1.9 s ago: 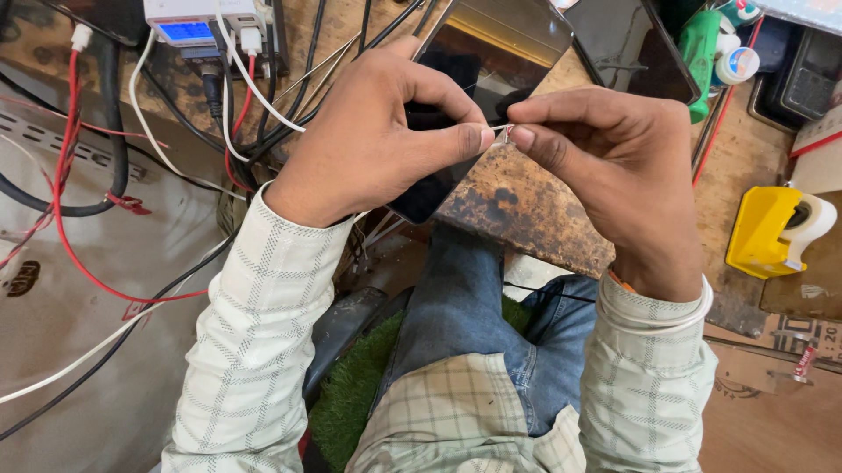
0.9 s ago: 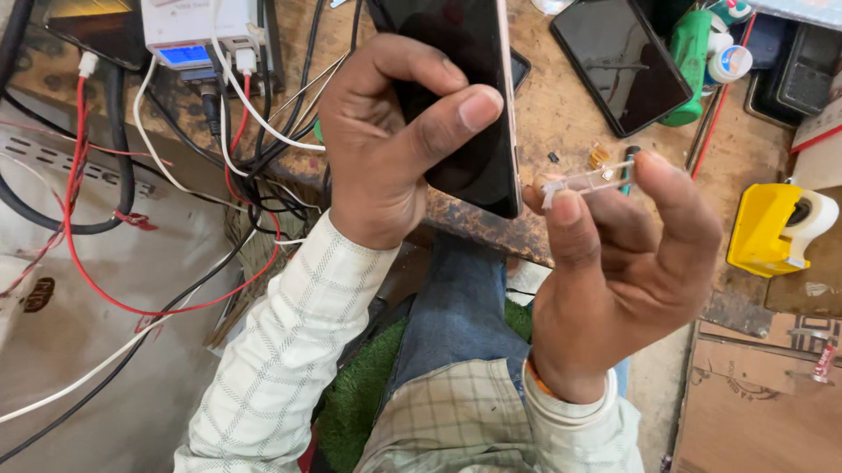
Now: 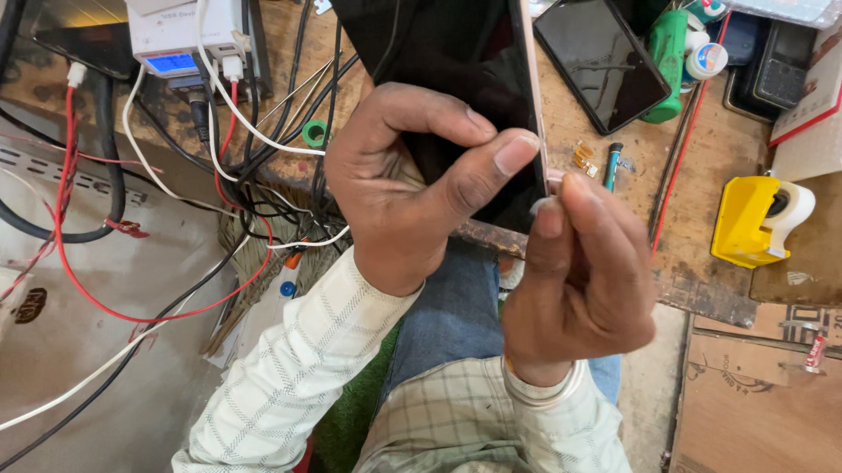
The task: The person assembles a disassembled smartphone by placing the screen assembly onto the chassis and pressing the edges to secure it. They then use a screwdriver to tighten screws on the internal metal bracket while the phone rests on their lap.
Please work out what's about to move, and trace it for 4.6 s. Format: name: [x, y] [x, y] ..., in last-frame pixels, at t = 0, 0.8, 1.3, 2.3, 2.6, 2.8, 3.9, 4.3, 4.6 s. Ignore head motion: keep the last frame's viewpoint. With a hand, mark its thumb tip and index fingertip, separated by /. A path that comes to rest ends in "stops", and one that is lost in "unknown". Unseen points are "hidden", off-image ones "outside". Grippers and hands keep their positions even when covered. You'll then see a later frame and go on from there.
smartphone with open back: [454, 79] [558, 205] [516, 173] [518, 167] [504, 165] [509, 164] [547, 178] [554, 190] [533, 180]
left hand: [510, 154]/[469, 149] [495, 112]/[608, 176] [546, 168]/[546, 147] [567, 175]/[563, 154] [556, 157]/[549, 143] [560, 155]/[553, 146] [593, 205]/[600, 172] [609, 222]/[609, 181] [574, 172]/[557, 145]
right hand: [544, 217]/[584, 188] [646, 159]/[646, 156] [550, 242]/[598, 210] [535, 229]/[574, 190] [531, 229]/[566, 185] [532, 226]/[564, 183] [550, 250]/[598, 220] [558, 260]/[609, 230] [558, 233]/[614, 205]

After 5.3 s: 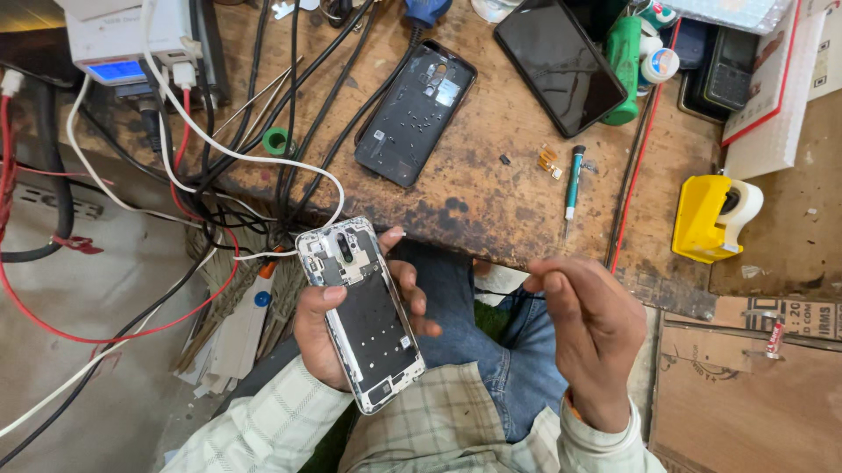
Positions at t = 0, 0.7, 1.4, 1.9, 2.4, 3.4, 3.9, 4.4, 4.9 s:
smartphone with open back: [359, 315] [420, 320] [436, 328] [433, 334] [429, 330] [426, 336] [420, 329] [425, 334] [450, 341]
orange flex cable with sensor: [549, 163] [500, 216] [449, 271] [421, 293] [405, 305] [397, 304] [392, 307] [394, 311] [432, 306]
left hand: [335, 285]/[396, 226] [403, 292]/[438, 267] [409, 297]/[451, 267] [417, 303]/[454, 282] [398, 307]/[438, 272] [390, 305]/[425, 298] [381, 302]/[418, 291] [385, 303]/[421, 290] [445, 345]/[444, 287]
right hand: [551, 276]/[540, 271] [545, 166]/[553, 163] [489, 275]/[488, 261] [445, 295]/[449, 278] [434, 310]/[437, 302] [422, 319]/[441, 291] [426, 325]/[462, 275] [424, 318]/[457, 271] [489, 301]/[511, 243]

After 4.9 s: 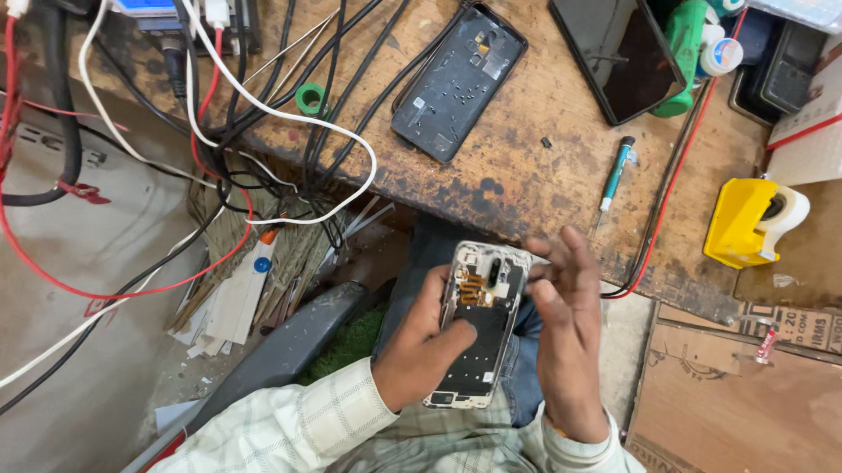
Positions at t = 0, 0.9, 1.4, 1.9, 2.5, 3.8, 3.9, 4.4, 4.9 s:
smartphone with open back: [476, 326] [490, 344] [481, 325] [479, 343] [480, 347] [500, 344] [500, 344] [486, 352] [480, 344]
orange flex cable with sensor: [471, 289] [493, 309] [478, 286] [494, 304] [494, 305] [505, 335] [504, 335] [503, 322] [493, 305]
small dark metal bracket: [546, 142] [546, 142] [547, 135] [552, 165] [558, 209] [541, 197] stops
left hand: [471, 329]/[474, 268] [484, 348]/[479, 270] [475, 327]/[478, 267] [484, 338]/[480, 282] [488, 339]/[486, 281] [491, 373]/[482, 270] [490, 373]/[482, 272] [485, 359]/[478, 268] [481, 343]/[477, 262]
right hand: [527, 290]/[555, 230] [516, 284]/[509, 255] [551, 137]/[558, 132] [520, 306]/[491, 274] [567, 225]/[557, 205] [515, 325]/[499, 314] [515, 325]/[500, 313] [525, 295]/[515, 268] [551, 204]/[556, 204]

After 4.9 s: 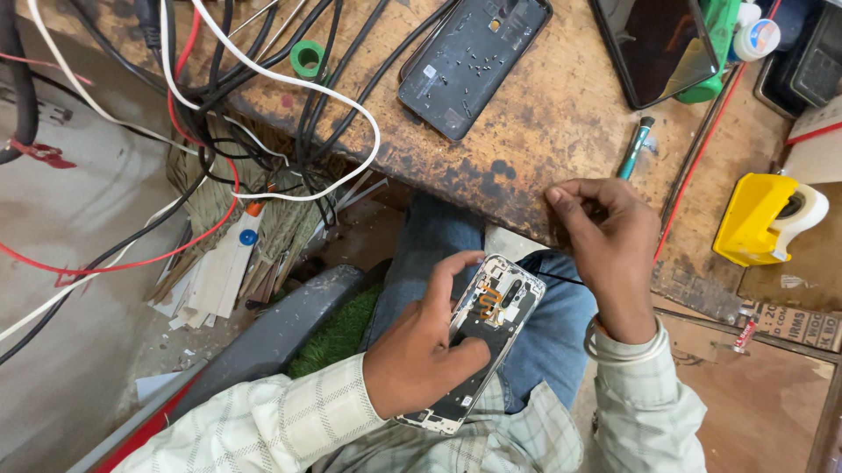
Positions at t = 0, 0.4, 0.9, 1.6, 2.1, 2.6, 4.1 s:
smartphone with open back: [474, 346] [471, 350] [470, 351] [473, 357] [469, 334] [459, 316] [460, 311]
orange flex cable with sensor: [489, 304] [493, 312] [492, 310] [493, 315] [480, 289] [464, 271] [466, 267]
small dark metal bracket: [549, 193] [487, 286] hidden hidden hidden hidden hidden
teal precision screwdriver: [631, 158] [631, 158] [631, 158] [631, 158] [614, 150] [580, 21] [469, 51]
left hand: [476, 345]/[474, 255] [474, 348]/[471, 261] [476, 347]/[475, 261] [479, 356]/[470, 255] [471, 329]/[471, 245] [461, 307]/[457, 227] [459, 302]/[452, 224]
right hand: [555, 195]/[560, 194] [502, 301]/[502, 277] [514, 282]/[503, 254] [519, 281]/[520, 232] [617, 167]/[634, 164] [548, 31]/[581, 17] [477, 52]/[494, 27]

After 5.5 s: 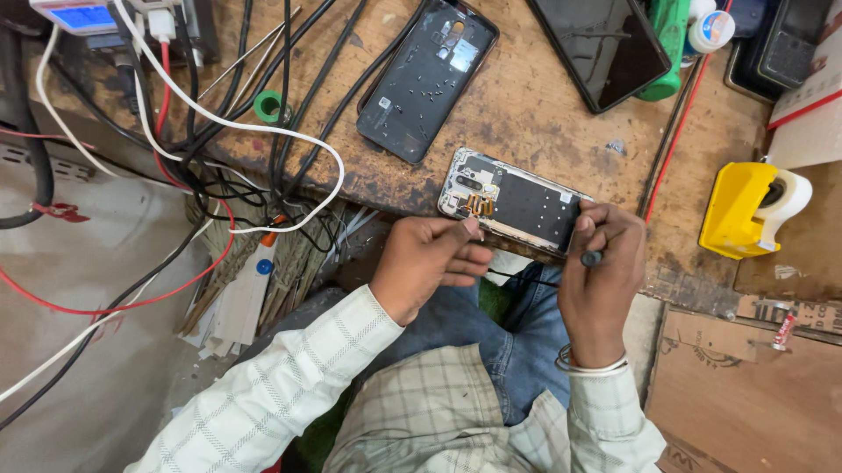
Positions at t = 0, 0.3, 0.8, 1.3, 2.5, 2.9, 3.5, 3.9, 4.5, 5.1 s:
smartphone with open back: [516, 205] [511, 194] [501, 170] stops
orange flex cable with sensor: [480, 206] [465, 175] stops
teal precision screwdriver: [592, 256] [590, 248] [476, 234] [476, 245] [507, 192] [491, 186] [525, 184] [514, 171] [509, 163] [505, 146]
left hand: [469, 223]/[482, 244] [443, 228]/[438, 214] [437, 217]/[433, 185] [443, 217]/[440, 185] [473, 241]/[434, 185] [472, 241]/[435, 185] [475, 204]/[455, 183] stops
right hand: [585, 216]/[595, 243] [570, 205]/[590, 228] [456, 199]/[478, 207] [462, 205]/[480, 214] [497, 204]/[567, 197] [479, 201]/[535, 188] [494, 196]/[524, 165] [495, 198]/[516, 157] [486, 182]/[512, 146] [488, 164]/[517, 107]

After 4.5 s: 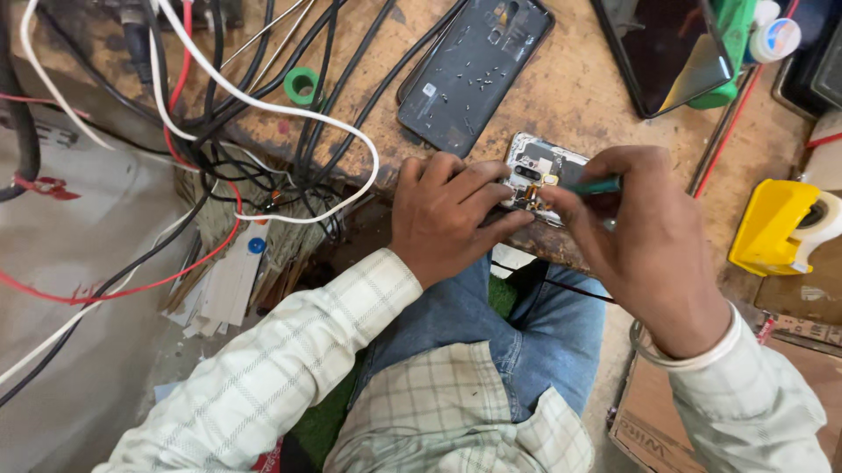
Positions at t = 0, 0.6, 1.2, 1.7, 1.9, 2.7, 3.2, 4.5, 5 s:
teal precision screwdriver: [589, 188] [586, 167] [508, 40] [504, 45] [556, 26] [599, 118] [598, 167] [520, 53] [563, 163]
right hand: [552, 201]/[590, 165] [556, 181]/[605, 122] [498, 58]/outside [507, 57]/outside [523, 40]/outside [577, 133]/[617, 50] [585, 166]/[613, 99] [515, 65]/[536, 50] [537, 161]/[556, 147]

